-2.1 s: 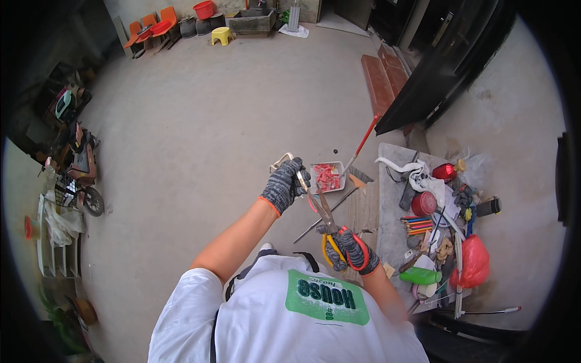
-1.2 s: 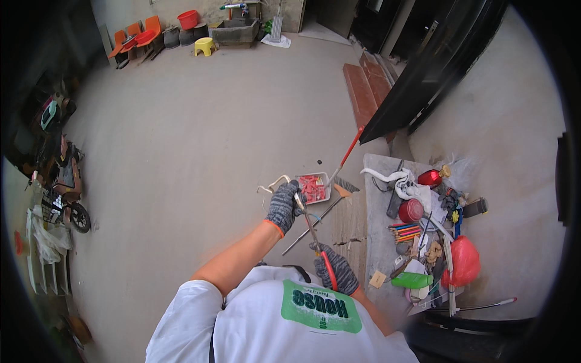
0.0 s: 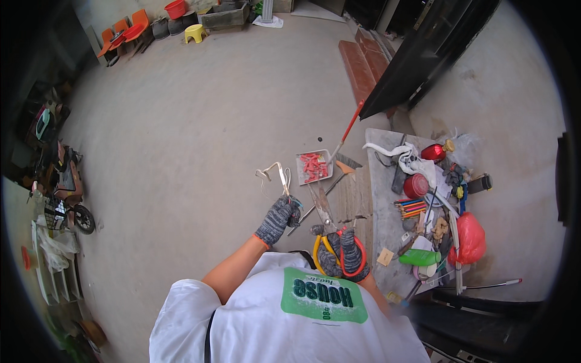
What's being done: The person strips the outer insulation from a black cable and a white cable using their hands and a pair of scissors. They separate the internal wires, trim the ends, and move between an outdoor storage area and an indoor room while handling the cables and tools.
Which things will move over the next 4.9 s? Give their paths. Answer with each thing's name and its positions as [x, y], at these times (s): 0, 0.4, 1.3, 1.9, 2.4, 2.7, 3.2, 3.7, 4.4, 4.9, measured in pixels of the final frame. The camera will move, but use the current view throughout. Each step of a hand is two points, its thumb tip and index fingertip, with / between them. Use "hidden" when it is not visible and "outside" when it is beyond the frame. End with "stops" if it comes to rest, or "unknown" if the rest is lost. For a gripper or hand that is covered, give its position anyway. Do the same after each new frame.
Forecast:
white cable: [280, 169] [288, 169] [289, 180] [293, 181] [295, 182] [299, 175] [310, 170] [303, 172] [300, 177] [306, 166]
red and yellow handled scissors: [330, 231] [323, 238] [319, 244] [318, 246] [320, 241] [327, 239] [318, 241] [325, 233] [328, 231] [310, 234]
left hand: [296, 206]/[300, 206] [294, 212]/[294, 213] [296, 214]/[299, 219] [297, 218]/[299, 220] [298, 219]/[294, 215] [303, 214]/[299, 210] [307, 211]/[304, 206] [307, 208]/[305, 203] [296, 205]/[297, 201] [293, 203]/[294, 198]
right hand: [346, 231]/[327, 250] [333, 233]/[314, 244] [316, 253]/[310, 245] [315, 253]/[308, 248] [320, 253]/[314, 246] [337, 229]/[314, 238] [310, 242]/[312, 234] [339, 223]/[312, 235] [339, 223]/[316, 235] [305, 234]/[309, 235]

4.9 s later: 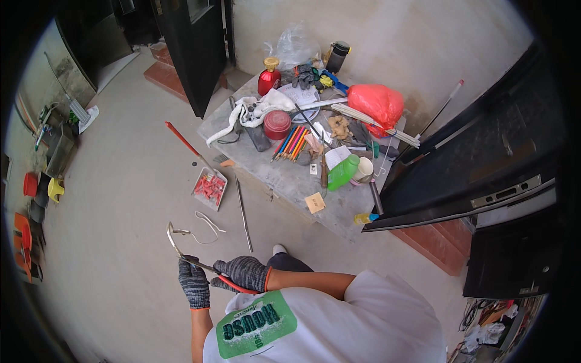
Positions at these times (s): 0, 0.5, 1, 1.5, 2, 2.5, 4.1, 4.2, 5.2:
white cable: [171, 229] [180, 236] [196, 249] [159, 235] [175, 232] [182, 227] [246, 315] [271, 324] [485, 297]
red and yellow handled scissors: [221, 275] [236, 265] [243, 285] [258, 226] [212, 240] [205, 249] [296, 178] stops
left hand: [193, 262]/[191, 256] [191, 271]/[192, 266] [181, 287]/[186, 279] [163, 267]/[168, 265] [188, 254]/[191, 248] [192, 259]/[193, 251] [198, 311]/[179, 307] [223, 331]/[206, 320] [491, 288]/[489, 287]
right hand: [214, 282]/[224, 274] [234, 247]/[233, 281] [242, 266]/[243, 300] [258, 223]/[246, 226] [222, 254]/[217, 221] [220, 263]/[205, 231] [289, 332]/[286, 321] [306, 335]/[307, 324] [480, 305]/[477, 301]

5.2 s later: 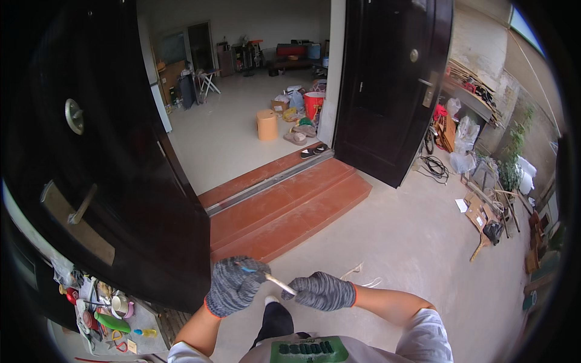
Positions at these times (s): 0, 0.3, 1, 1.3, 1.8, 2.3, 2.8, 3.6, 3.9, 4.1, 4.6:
white cable: [285, 287] [291, 214] [289, 132] [279, 98] [233, 66] [215, 51] [212, 51] [225, 48] [228, 45] [232, 46] [246, 47]
left hand: [262, 277]/[264, 275] [273, 210]/[274, 209] [277, 136]/[279, 134] [269, 94]/[271, 97] [227, 60]/[226, 65] [215, 46]/[212, 48] [210, 42]/[208, 45] [221, 42]/[221, 45] [225, 41]/[226, 42] [228, 43]/[229, 44] [244, 44]/[243, 46]
right hand: [297, 301]/[290, 297] [299, 224]/[299, 226] [291, 127]/[293, 131] [283, 100]/[285, 102] [237, 69]/[236, 70] [214, 52]/[211, 55] [211, 56]/[210, 57] [225, 50]/[226, 50] [229, 47]/[230, 47] [232, 48]/[233, 48] [247, 49]/[248, 49]

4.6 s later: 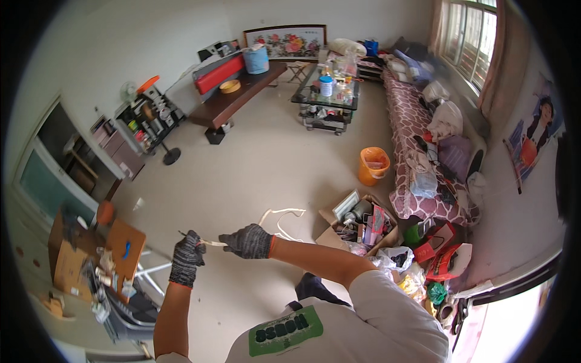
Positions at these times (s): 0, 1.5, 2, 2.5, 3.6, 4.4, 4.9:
white cable: [218, 243] [257, 125] [264, 144] [276, 146] [276, 131] [233, 115] [224, 127]
dark handled scissors: hidden hidden hidden [341, 120] [318, 118] [244, 95] [225, 109]
left hand: [190, 228]/[198, 244] [225, 115]/[226, 120] [238, 137]/[240, 138] [255, 131]/[257, 131] [271, 135]/[271, 136] [228, 119]/[229, 119] [223, 129]/[222, 130]
right hand: [228, 248]/[227, 239] [328, 124]/[331, 124] [333, 123]/[336, 124] [340, 123]/[342, 124] [318, 117]/[315, 120] [244, 91]/[244, 98] [227, 108]/[226, 112]

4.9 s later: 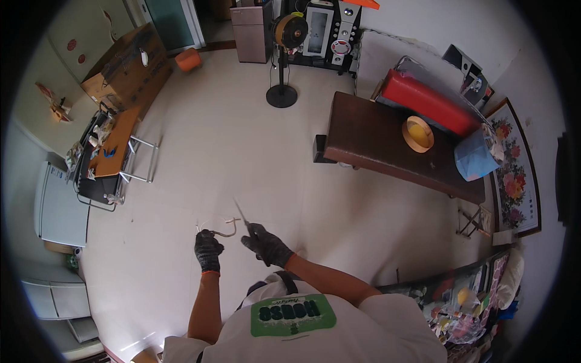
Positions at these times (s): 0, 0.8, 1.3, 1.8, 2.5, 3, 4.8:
white cable: [229, 232] [229, 178] [212, 208] [216, 237] [226, 256] [165, 279] hidden
dark handled scissors: [250, 229] [216, 206] hidden hidden [255, 284] [183, 293] hidden
black box stool: [322, 150] [322, 150] [322, 150] [322, 152] [257, 157] hidden [73, 263]
left hand: [216, 237]/[213, 236] [210, 192]/[208, 189] [184, 220]/[188, 223] [186, 250]/[192, 252] [222, 286]/[228, 283] [162, 296]/[168, 294] unknown
right hand: [243, 240]/[248, 232] [237, 198]/[232, 200] [313, 175]/[320, 178] [330, 160]/[328, 161] [264, 146]/[261, 153] [182, 160]/[188, 163] [77, 281]/[80, 276]

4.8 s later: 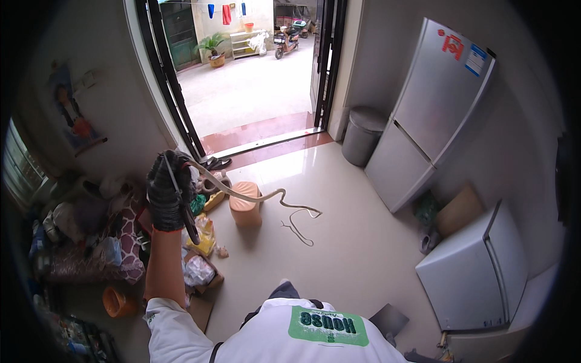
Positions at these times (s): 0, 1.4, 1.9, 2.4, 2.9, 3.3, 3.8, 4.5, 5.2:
white cable: [280, 192] [245, 54] [237, 55] [243, 50] [260, 56] [255, 65] [260, 79] [263, 74] [255, 73]
dark handled scissors: [181, 200] [213, 45] [209, 44] [222, 39] [228, 34] [234, 53] [235, 60] [236, 68] [253, 80]
black box stool: [389, 321] [336, 151] [319, 121] [293, 109] [282, 105] [275, 112] [268, 130] [265, 125] [265, 125]
left hand: [181, 165]/[178, 150] [210, 35]/[211, 34] [206, 33]/[208, 35] [222, 33]/[222, 31] [230, 30]/[230, 28] [237, 47]/[238, 48] [240, 61]/[240, 63] [238, 64]/[239, 65] [248, 76]/[251, 77]
right hand: [372, 299]/[373, 302] [339, 151]/[344, 159] [320, 117]/[326, 125] [296, 105]/[296, 112] [280, 102]/[280, 110] [273, 109]/[273, 116] [265, 127]/[265, 134] [268, 105]/[272, 108] [269, 91]/[268, 92]

